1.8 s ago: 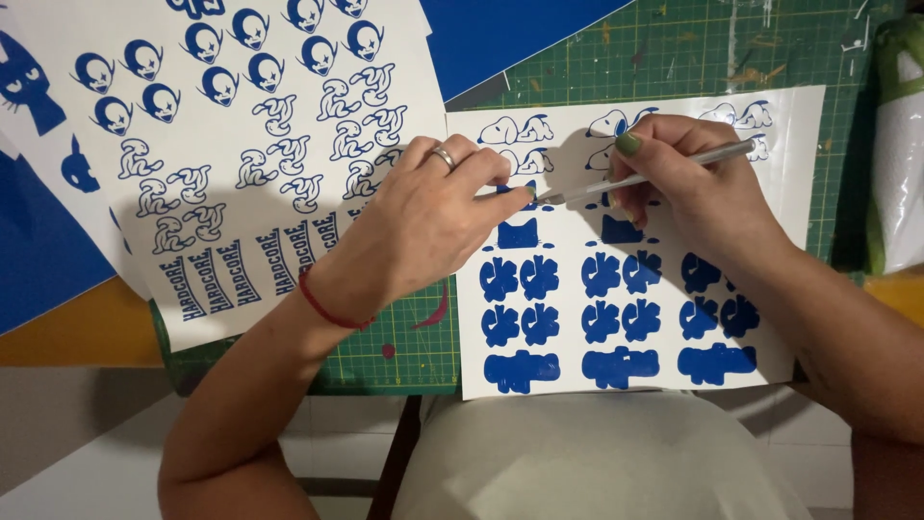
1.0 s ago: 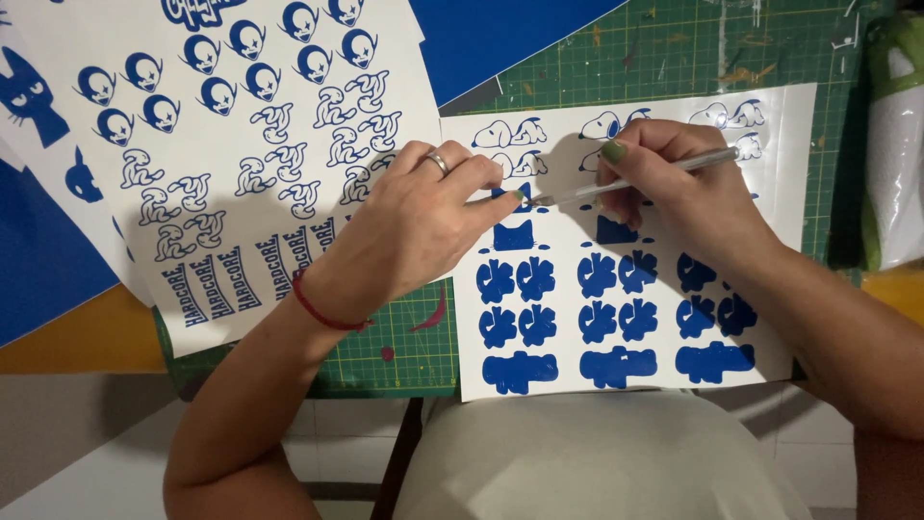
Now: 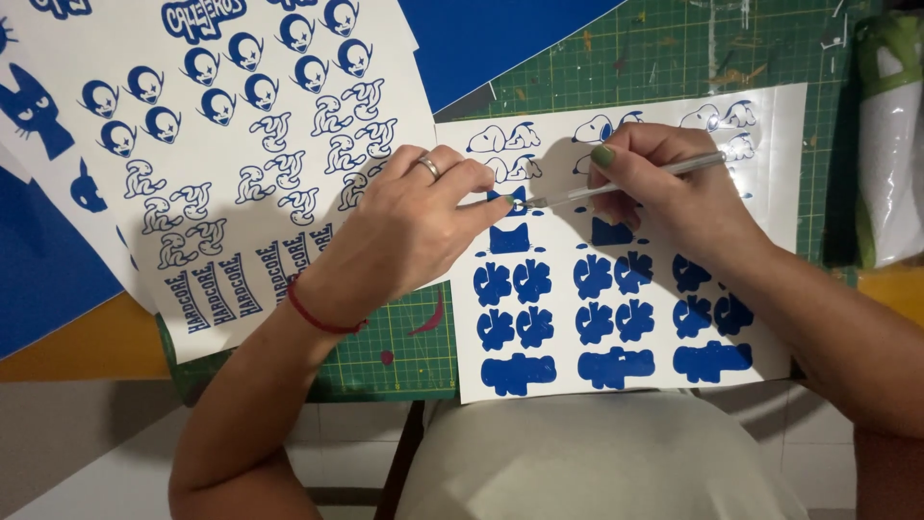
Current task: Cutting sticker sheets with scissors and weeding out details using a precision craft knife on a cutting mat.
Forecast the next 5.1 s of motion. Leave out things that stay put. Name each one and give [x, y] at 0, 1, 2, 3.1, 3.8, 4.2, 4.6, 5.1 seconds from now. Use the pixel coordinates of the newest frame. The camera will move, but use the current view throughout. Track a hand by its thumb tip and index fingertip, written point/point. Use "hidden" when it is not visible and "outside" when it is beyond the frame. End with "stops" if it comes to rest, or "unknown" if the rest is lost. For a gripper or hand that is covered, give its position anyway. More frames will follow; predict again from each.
left hand: [487, 211]/[504, 196] [499, 208]/[470, 188] [475, 188]/[480, 190] [476, 198]/[479, 199] [478, 198]/[480, 199] [483, 207]/[491, 195] [480, 205]/[491, 189] [456, 162]/[473, 117]

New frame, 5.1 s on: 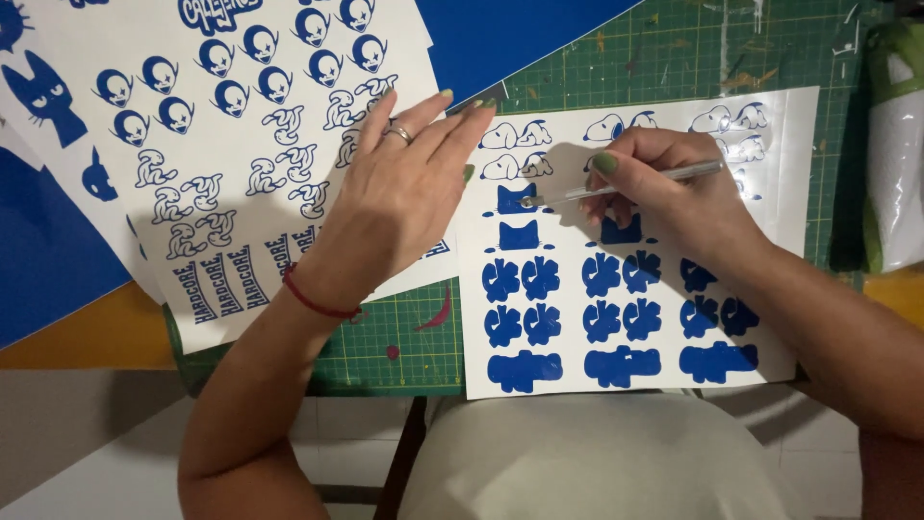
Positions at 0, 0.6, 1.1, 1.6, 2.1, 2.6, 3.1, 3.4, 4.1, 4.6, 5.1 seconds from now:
silver craft knife: [621, 186] [621, 187] [624, 188] [621, 184] [622, 184] [620, 186] [620, 184] [621, 183] [620, 192] [612, 232] [620, 203]
left hand: [467, 158]/[485, 114] [475, 191]/[508, 165] [498, 218]/[513, 194] [492, 233]/[500, 209] [497, 232]/[501, 208] [493, 232]/[498, 212] [498, 248]/[509, 216] [497, 259]/[515, 220] [497, 257]/[515, 214] [488, 228]/[513, 197] [486, 226]/[502, 198]
right hand: [601, 157]/[587, 184] [599, 161]/[589, 189] [603, 161]/[590, 189] [606, 147]/[589, 184] [601, 150]/[586, 184] [599, 157]/[588, 187] [603, 154]/[576, 192] [604, 155]/[578, 199] [594, 173]/[574, 200] [583, 234]/[568, 234] [594, 191]/[575, 211]

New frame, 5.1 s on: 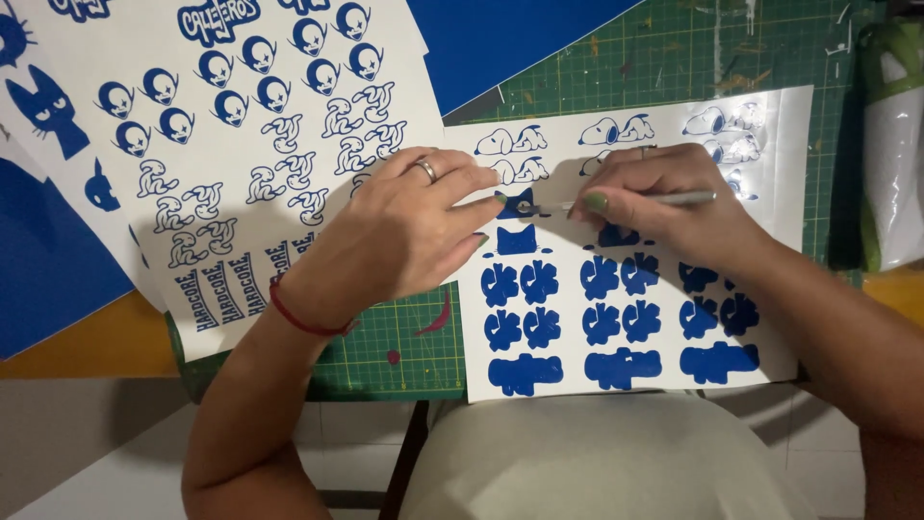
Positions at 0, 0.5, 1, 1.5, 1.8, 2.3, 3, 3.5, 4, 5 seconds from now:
silver craft knife: [618, 205] [622, 187] [615, 199] [622, 167] [616, 167] [615, 169] [618, 182] [614, 183] stops
left hand: [485, 229]/[500, 202] [489, 239]/[507, 203] [501, 261]/[518, 222] [493, 245]/[504, 210] [500, 240]/[509, 209] [502, 240]/[513, 204] [482, 242]/[494, 217] [482, 245]/[491, 220] [483, 245]/[491, 223] [488, 244]/[502, 196]
right hand: [592, 193]/[574, 213] [605, 166]/[587, 199] [611, 168]/[593, 200] [615, 129]/[583, 170] [614, 130]/[583, 170] [611, 134]/[576, 169] [607, 142]/[587, 187] [603, 144]/[582, 186] [600, 146]/[583, 184] [597, 151]/[578, 190]

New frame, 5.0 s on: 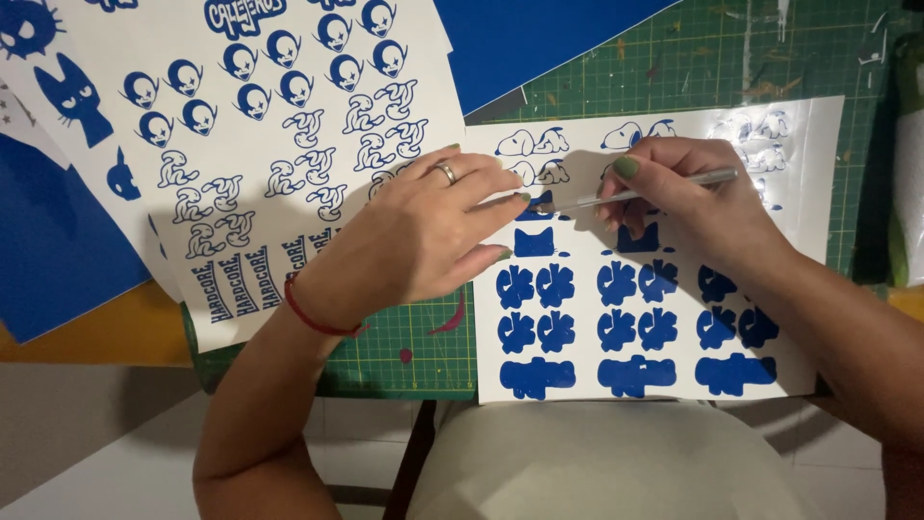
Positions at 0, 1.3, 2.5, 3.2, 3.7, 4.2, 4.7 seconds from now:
left hand: [508, 250]/[525, 203] [503, 247]/[514, 224] [519, 208]/[527, 196] [509, 206]/[516, 189] [510, 195]/[508, 196] [511, 212]/[514, 210] [518, 246]/[527, 210]
right hand: [622, 160]/[599, 198] [635, 151]/[614, 195] [630, 155]/[609, 200] [643, 147]/[625, 193] [634, 149]/[615, 199] stops

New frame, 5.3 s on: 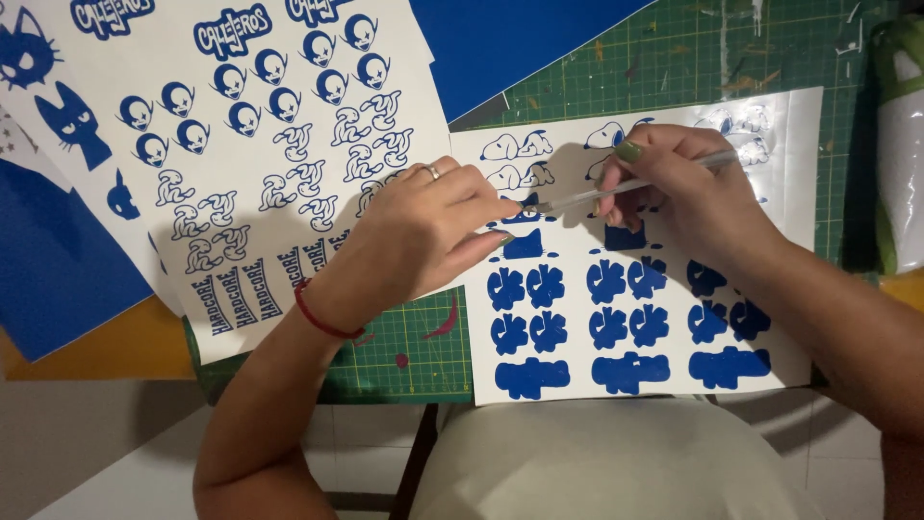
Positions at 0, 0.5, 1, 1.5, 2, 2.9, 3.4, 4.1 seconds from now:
silver craft knife: [625, 186] [630, 193] [637, 177] [630, 185] [630, 180] [562, 228] [577, 209] [592, 204]
small blue vinyl scrap: hidden [502, 216] [503, 230] [504, 244] [508, 247] [537, 274] [532, 257] [532, 271]
left hand: [506, 237]/[516, 206] [505, 210]/[504, 201] [512, 244]/[517, 201] [506, 241]/[513, 197] [512, 234]/[461, 230] [544, 272]/[490, 233] [536, 256]/[483, 229] [531, 270]/[528, 215]
right hand: [623, 147]/[606, 192] [628, 160]/[606, 195] [637, 146]/[616, 176] [629, 152]/[611, 186] [631, 168]/[607, 186] [553, 273]/[540, 262] [559, 244]/[549, 236] [574, 226]/[553, 221]

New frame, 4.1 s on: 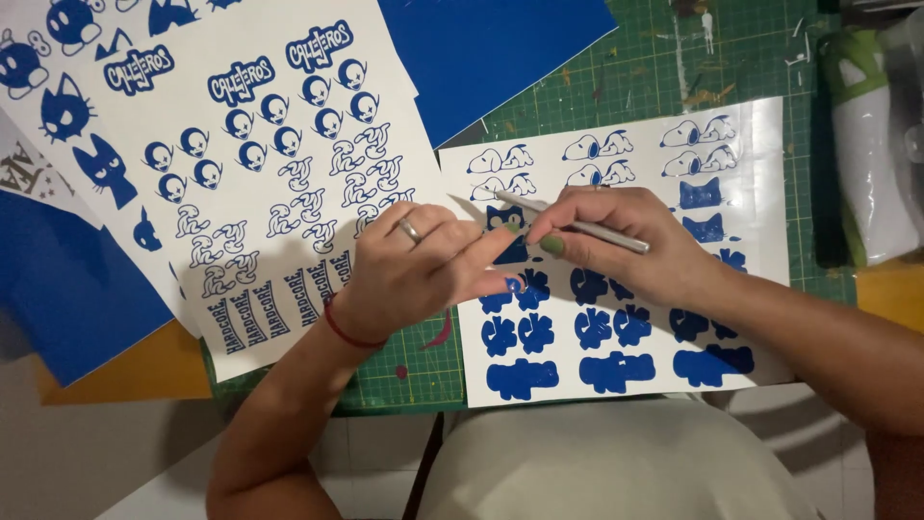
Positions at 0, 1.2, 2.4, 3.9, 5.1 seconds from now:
silver craft knife: [564, 220] [588, 215] [611, 243] [617, 254] [601, 230]
small blue vinyl scrap: [514, 285] hidden [499, 281] [498, 271] [502, 296]
left hand: [515, 283]/[506, 232] [508, 244]/[505, 221] [503, 278]/[482, 233] [503, 260]/[484, 228] [507, 292]/[483, 233]
right hand: [549, 240]/[530, 236] [582, 231]/[548, 213] [597, 234]/[584, 248] [600, 254]/[584, 260] [605, 242]/[577, 240]

